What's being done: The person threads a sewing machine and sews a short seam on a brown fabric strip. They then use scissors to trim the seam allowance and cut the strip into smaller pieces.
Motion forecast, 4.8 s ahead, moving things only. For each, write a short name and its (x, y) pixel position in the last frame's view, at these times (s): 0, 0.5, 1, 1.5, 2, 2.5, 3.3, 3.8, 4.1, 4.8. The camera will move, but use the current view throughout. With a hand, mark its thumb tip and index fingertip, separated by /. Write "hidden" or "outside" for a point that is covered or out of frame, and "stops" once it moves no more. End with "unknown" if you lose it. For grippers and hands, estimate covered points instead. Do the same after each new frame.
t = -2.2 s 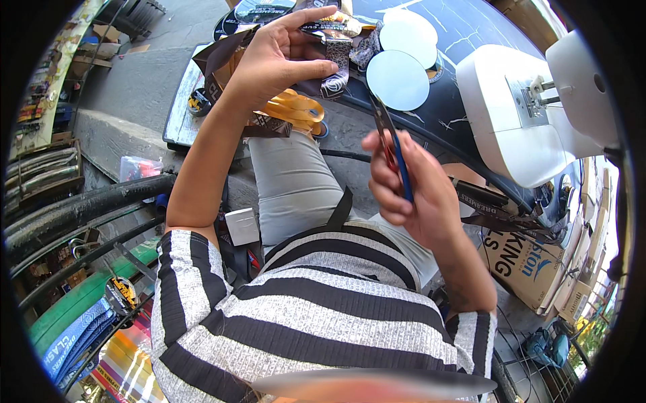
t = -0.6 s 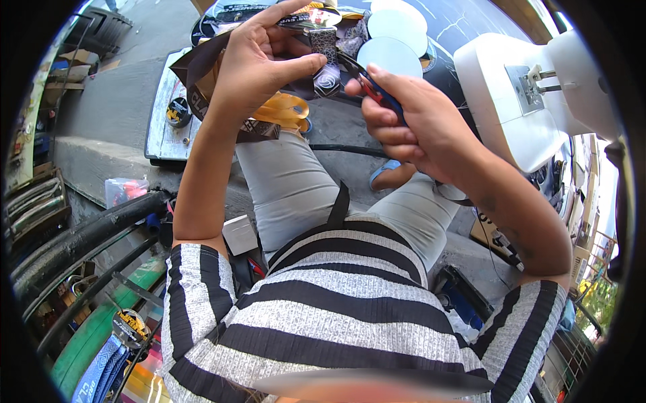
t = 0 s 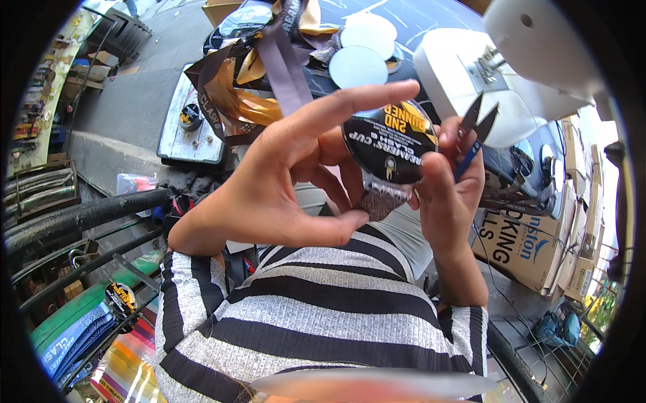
red and blue thread snips: (471, 143) (517, 237) (517, 227) (517, 214) (485, 216) (485, 219) (501, 217) (473, 239) (559, 233) (570, 160)
round medal with brown ribbon: (390, 139) (508, 204) (492, 213) (426, 206) (443, 198) (443, 202) (444, 207) (435, 240) (545, 249) (553, 172)
left hand: (353, 219)/(386, 84) (449, 235)/(507, 163) (466, 220)/(474, 159) (434, 195)/(443, 153) (438, 225)/(471, 169) (428, 230)/(470, 173) (441, 228)/(476, 169) (396, 158)/(407, 34) (190, 177)/(238, 57) (380, 249)/(399, 226)
right hand: (418, 160)/(445, 137) (510, 229)/(517, 203) (481, 232)/(480, 211) (510, 235)/(501, 171) (453, 239)/(476, 188) (454, 242)/(483, 189) (511, 259)/(482, 181) (433, 248)/(445, 238) (548, 240)/(555, 221) (559, 159)/(558, 158)

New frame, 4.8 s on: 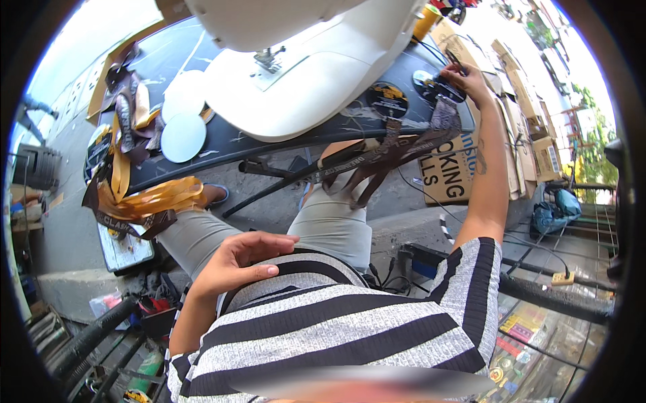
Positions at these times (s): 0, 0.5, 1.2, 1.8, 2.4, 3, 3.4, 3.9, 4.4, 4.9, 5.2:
red and blue thread snips: (459, 68) (501, 83) (228, 194) (199, 203) (188, 199) (183, 199) (196, 210) (226, 197) (463, 160) (484, 92) (474, 89)
round medal with brown ribbon: (184, 101) (184, 101) (178, 101) (154, 144) (156, 146) (161, 143) (165, 140) (161, 200) (431, 177) (441, 83) (411, 84)
left hand: (279, 273)/(291, 243) (168, 155)/(150, 148) (152, 139)/(156, 143) (159, 183)/(155, 180) (157, 187)/(153, 190) (158, 187)/(155, 190) (158, 186)/(154, 187) (181, 229)/(157, 243) (285, 261)/(285, 244) (227, 210)/(208, 192) (199, 190)/(177, 155)
right hand: (446, 74)/(446, 74) (489, 78)/(485, 90) (220, 198)/(212, 212) (202, 184)/(182, 210) (194, 182)/(173, 206) (190, 182)/(173, 202) (201, 194)/(185, 219) (219, 224)/(205, 189) (444, 171)/(450, 146) (471, 86)/(471, 84) (461, 84)/(463, 82)

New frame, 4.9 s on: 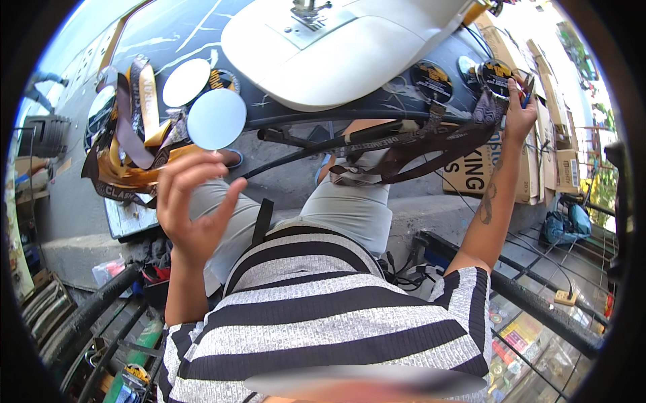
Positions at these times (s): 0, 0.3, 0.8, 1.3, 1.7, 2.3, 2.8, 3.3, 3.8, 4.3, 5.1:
red and blue thread snips: (526, 93) (515, 87) (452, 133) (204, 163) (190, 156) (183, 156) (181, 156) (180, 155) (203, 179) (335, 184) (345, 181)
round medal with brown ribbon: (497, 78) (481, 75) stops
round medal with yellow-stitched brown ribbon: (216, 119) (216, 119) (155, 94) (152, 102) (150, 104) (150, 105) (146, 106) (146, 106) (139, 147) (274, 178) (294, 178)
left hand: (243, 185)/(222, 164) (211, 159)/(187, 120) (155, 123)/(157, 117) (165, 141)/(148, 111) (167, 147)/(151, 119) (165, 151)/(151, 125) (162, 150)/(145, 123) (160, 149)/(144, 124) (131, 179)/(108, 152) (265, 216)/(241, 152) (290, 211)/(254, 131)
right hand: (514, 84)/(514, 82) (503, 79)/(505, 77) (443, 141)/(411, 134) (210, 142)/(183, 170) (196, 135)/(170, 162) (188, 135)/(169, 161) (188, 137)/(171, 164) (184, 134)/(169, 159) (212, 188)/(199, 185) (315, 213)/(336, 158) (318, 205)/(330, 167)

